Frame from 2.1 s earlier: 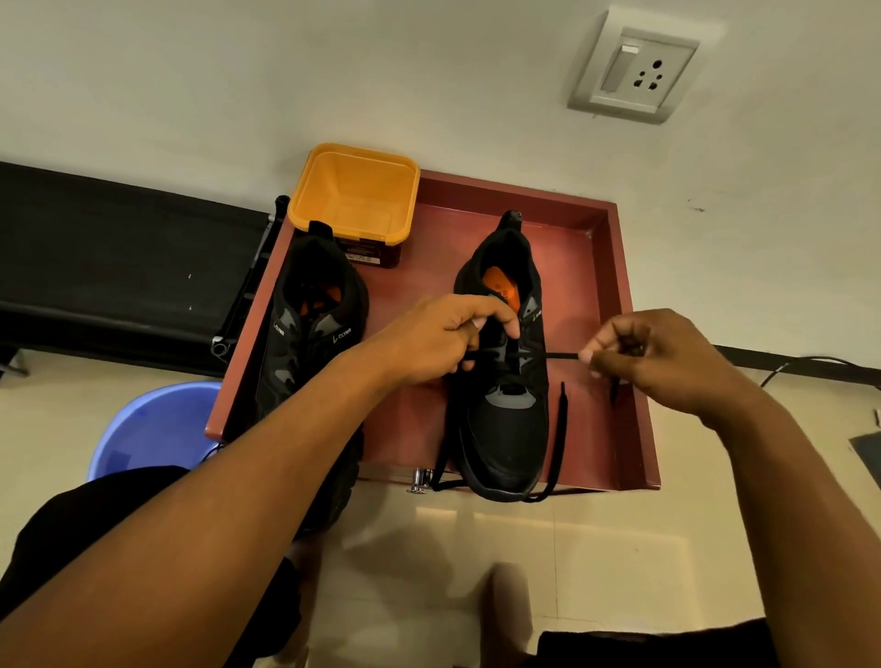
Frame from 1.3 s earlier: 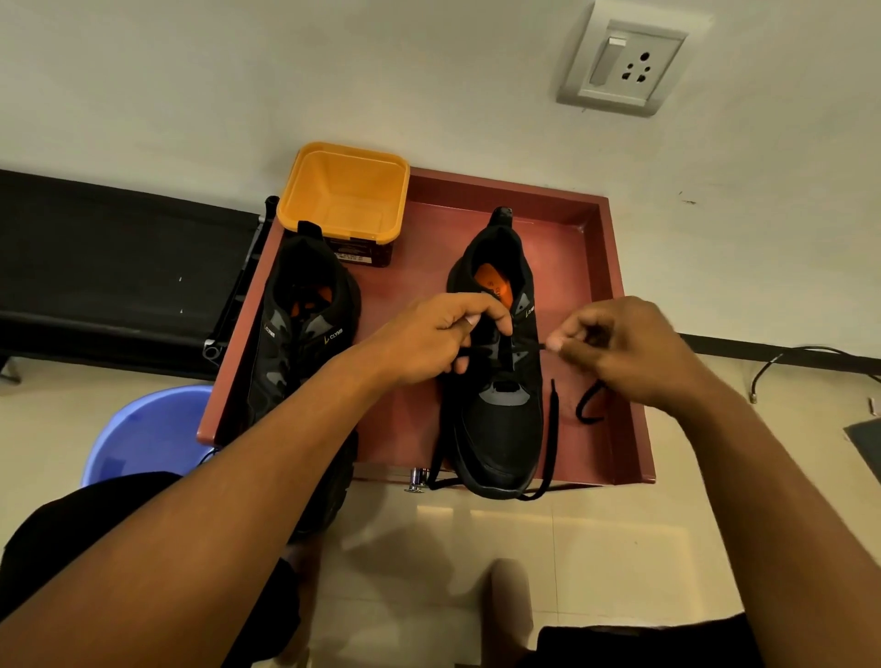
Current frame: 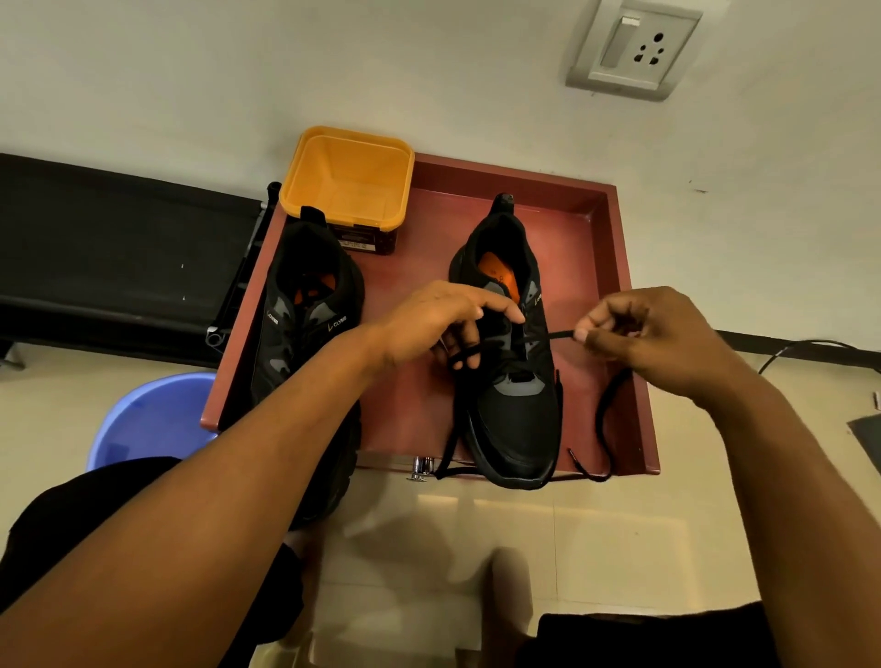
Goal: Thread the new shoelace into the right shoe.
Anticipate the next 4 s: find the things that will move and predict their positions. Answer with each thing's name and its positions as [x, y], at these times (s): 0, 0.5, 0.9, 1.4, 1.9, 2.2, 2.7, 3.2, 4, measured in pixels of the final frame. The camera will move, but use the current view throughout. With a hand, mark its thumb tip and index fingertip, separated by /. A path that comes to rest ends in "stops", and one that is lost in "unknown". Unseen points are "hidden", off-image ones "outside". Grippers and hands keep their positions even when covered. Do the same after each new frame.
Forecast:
black shoelace: [551, 336] [543, 332] [545, 333] [559, 331] [559, 339] [536, 339] [538, 346] [517, 345] [504, 347]
left hand: [473, 304]/[515, 315] [478, 255]/[521, 313] [486, 264]/[522, 314] [489, 264]/[523, 315] [498, 269]/[524, 316] [500, 277]/[522, 316] [504, 281]/[521, 315] [505, 342]/[491, 339] [487, 334]/[496, 342]
right hand: [580, 334]/[578, 336] [554, 341]/[549, 326] [557, 334]/[558, 338] [586, 323]/[586, 330] [586, 339]/[583, 342] [540, 339]/[546, 328] [544, 346]/[551, 345] [528, 354]/[518, 331] [522, 340]/[520, 344]

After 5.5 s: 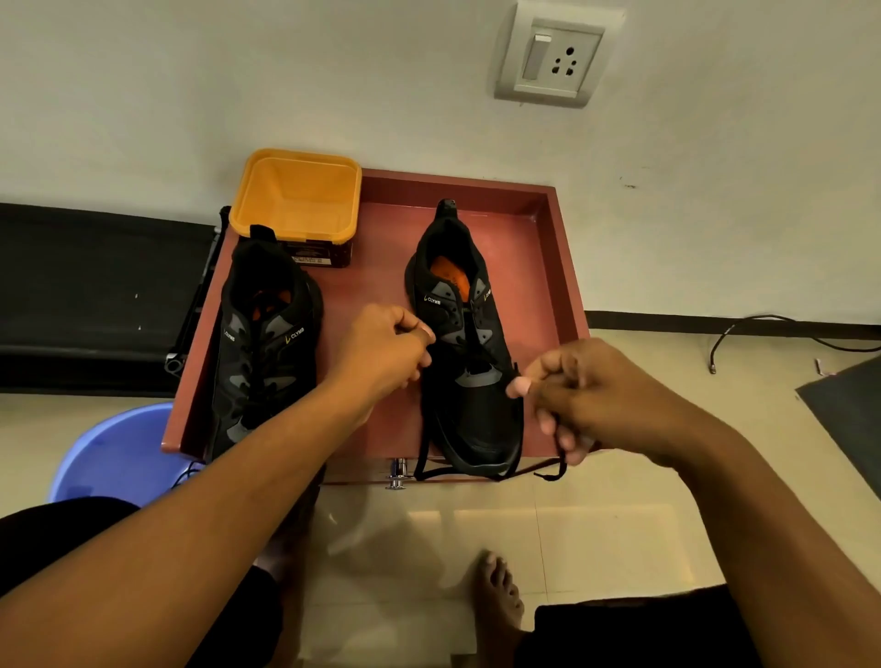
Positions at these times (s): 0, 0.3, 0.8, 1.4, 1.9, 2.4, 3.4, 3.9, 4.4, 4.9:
black shoelace: [471, 364] [409, 401] [419, 352] [488, 397] [507, 371] [518, 348] [502, 366] [484, 375] [476, 361] [493, 359]
left hand: [421, 329]/[431, 341] [448, 334]/[452, 365] [404, 339]/[398, 361] [402, 349]/[398, 366] [449, 328]/[453, 303] [495, 347]/[500, 339] [443, 370]/[442, 374] [470, 375]/[467, 378] [460, 362]/[458, 369] [486, 369]/[478, 374]
right hand: [515, 381]/[519, 403] [420, 461]/[426, 467] [437, 345]/[467, 384] [518, 362]/[516, 372] [513, 345]/[503, 352] [526, 340]/[518, 346] [534, 373]/[528, 376] [504, 369]/[494, 370] [498, 364]/[488, 349] [513, 359]/[502, 354]

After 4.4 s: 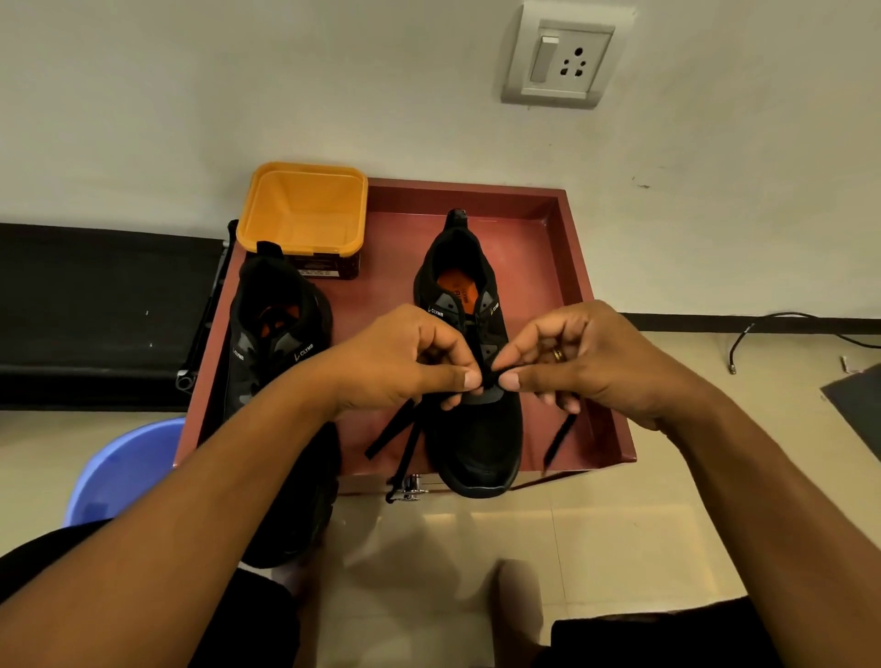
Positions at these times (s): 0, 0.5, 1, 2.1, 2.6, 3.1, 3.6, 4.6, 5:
black sneaker with orange insole: [467, 357] [467, 357] [467, 357] [470, 356] [474, 354] [480, 354] [486, 352] [478, 351] [477, 352]
black shoelace: [490, 377] [507, 375] [508, 354] [504, 368] [494, 355] [493, 349] [465, 361] [448, 349] [445, 348]
left hand: [474, 378]/[471, 386] [501, 385]/[492, 391] [513, 398]/[500, 413] [478, 348]/[482, 345] [487, 349]/[489, 341] [486, 351]/[484, 357] [445, 361]/[439, 365] [404, 351]/[398, 357] [402, 353]/[395, 357]
right hand: [513, 381]/[502, 365] [529, 375]/[517, 369] [515, 310]/[507, 303] [510, 351]/[508, 356] [499, 342]/[505, 348] [490, 329]/[509, 335] stops

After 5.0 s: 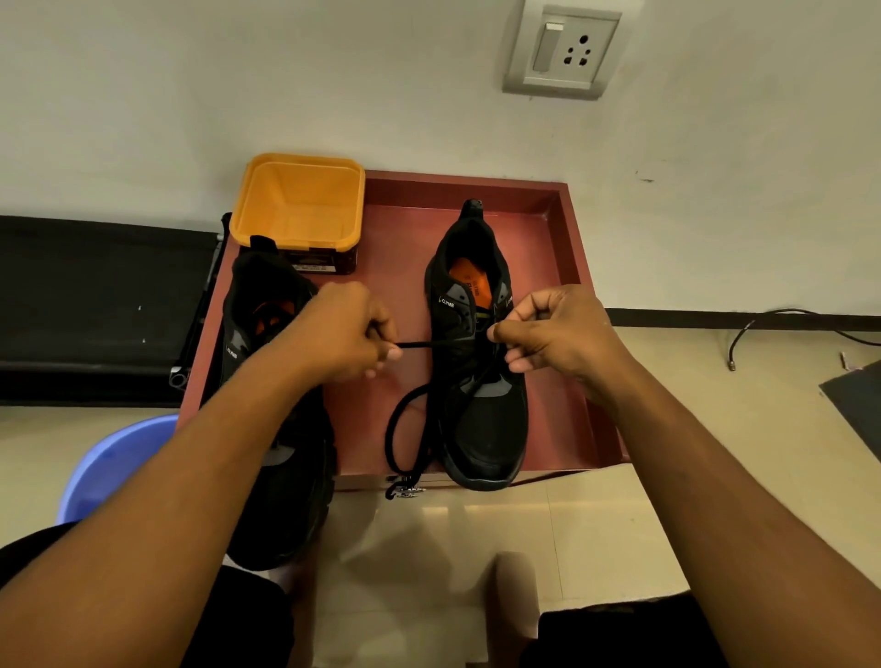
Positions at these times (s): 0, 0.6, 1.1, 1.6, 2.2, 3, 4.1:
black shoelace: [443, 346] [465, 355] [447, 343] [449, 353] [465, 347] [469, 348] [455, 346]
left hand: [399, 351]/[392, 355] [447, 357]/[438, 359] [410, 346]/[398, 354] [413, 368]/[399, 372] [442, 341]/[436, 347] [447, 342]/[436, 350] [414, 358]/[403, 366]

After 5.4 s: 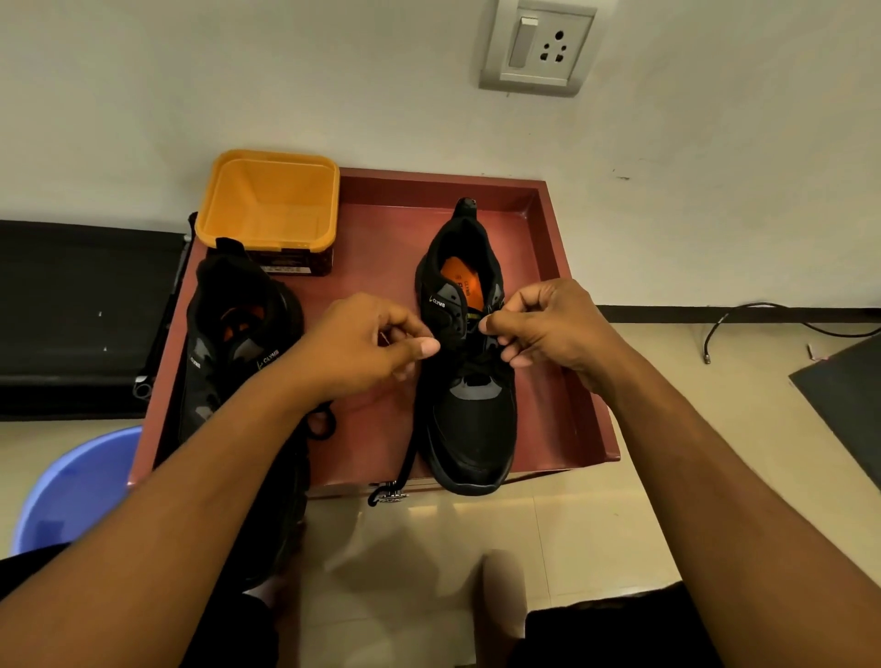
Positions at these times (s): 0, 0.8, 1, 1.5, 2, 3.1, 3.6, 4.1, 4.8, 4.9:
black shoelace: [457, 346] [501, 379] [541, 378] [558, 367] [478, 378] [488, 355] [482, 370] [471, 379] [473, 374] [480, 373]
left hand: [430, 346]/[427, 350] [499, 398]/[500, 416] [551, 450]/[512, 484] [467, 362]/[449, 365] [469, 398]/[464, 383] [490, 381]/[496, 351] [443, 371]/[442, 375] [415, 407]/[404, 413] [440, 384]/[433, 390] [454, 390]/[449, 389]
right hand: [483, 323]/[499, 331] [481, 349]/[487, 354] [551, 385]/[539, 380] [607, 403]/[604, 391] [466, 349]/[481, 368] [487, 359]/[488, 368] [528, 373]/[527, 376] [530, 372]/[529, 376] [511, 366]/[508, 369] [511, 366]/[508, 369]

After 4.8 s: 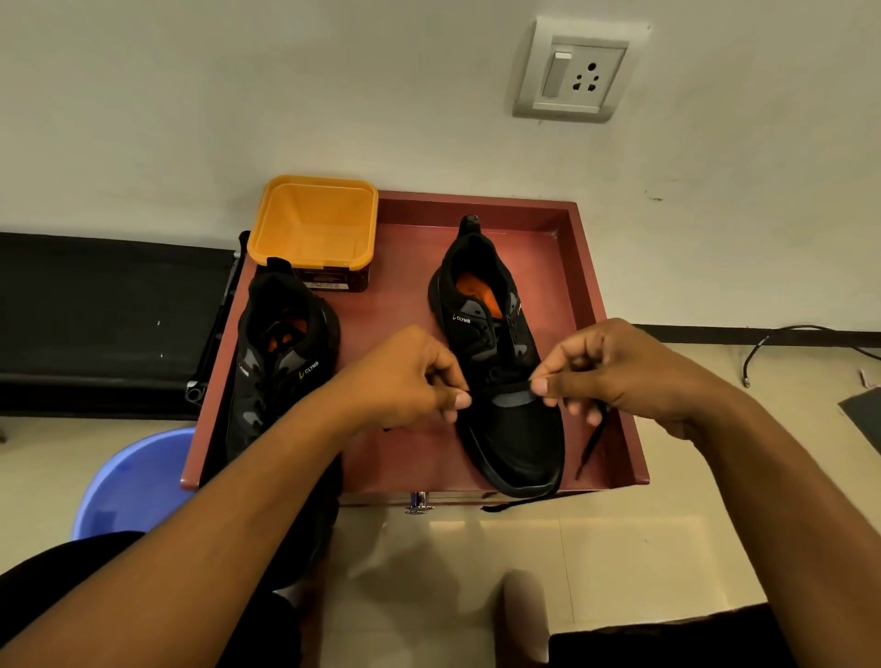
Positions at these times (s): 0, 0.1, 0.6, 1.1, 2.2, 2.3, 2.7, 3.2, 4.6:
black shoelace: [501, 390] [508, 390] [511, 382] [539, 364] [519, 355] [516, 351] [510, 350] [504, 353] [494, 344]
left hand: [469, 399]/[462, 404] [483, 406]/[478, 404] [500, 382]/[499, 386] [471, 358]/[475, 360] [498, 345]/[500, 330] [501, 347]/[500, 330] [502, 347]/[499, 330] [494, 345]/[494, 339] [480, 352]/[476, 336]
right hand: [539, 384]/[536, 387] [539, 384]/[536, 387] [525, 381]/[517, 378] [579, 305]/[598, 288] [524, 336]/[524, 336] [521, 334]/[521, 335] [513, 335]/[520, 333] [496, 331]/[517, 337] [502, 330]/[519, 333]

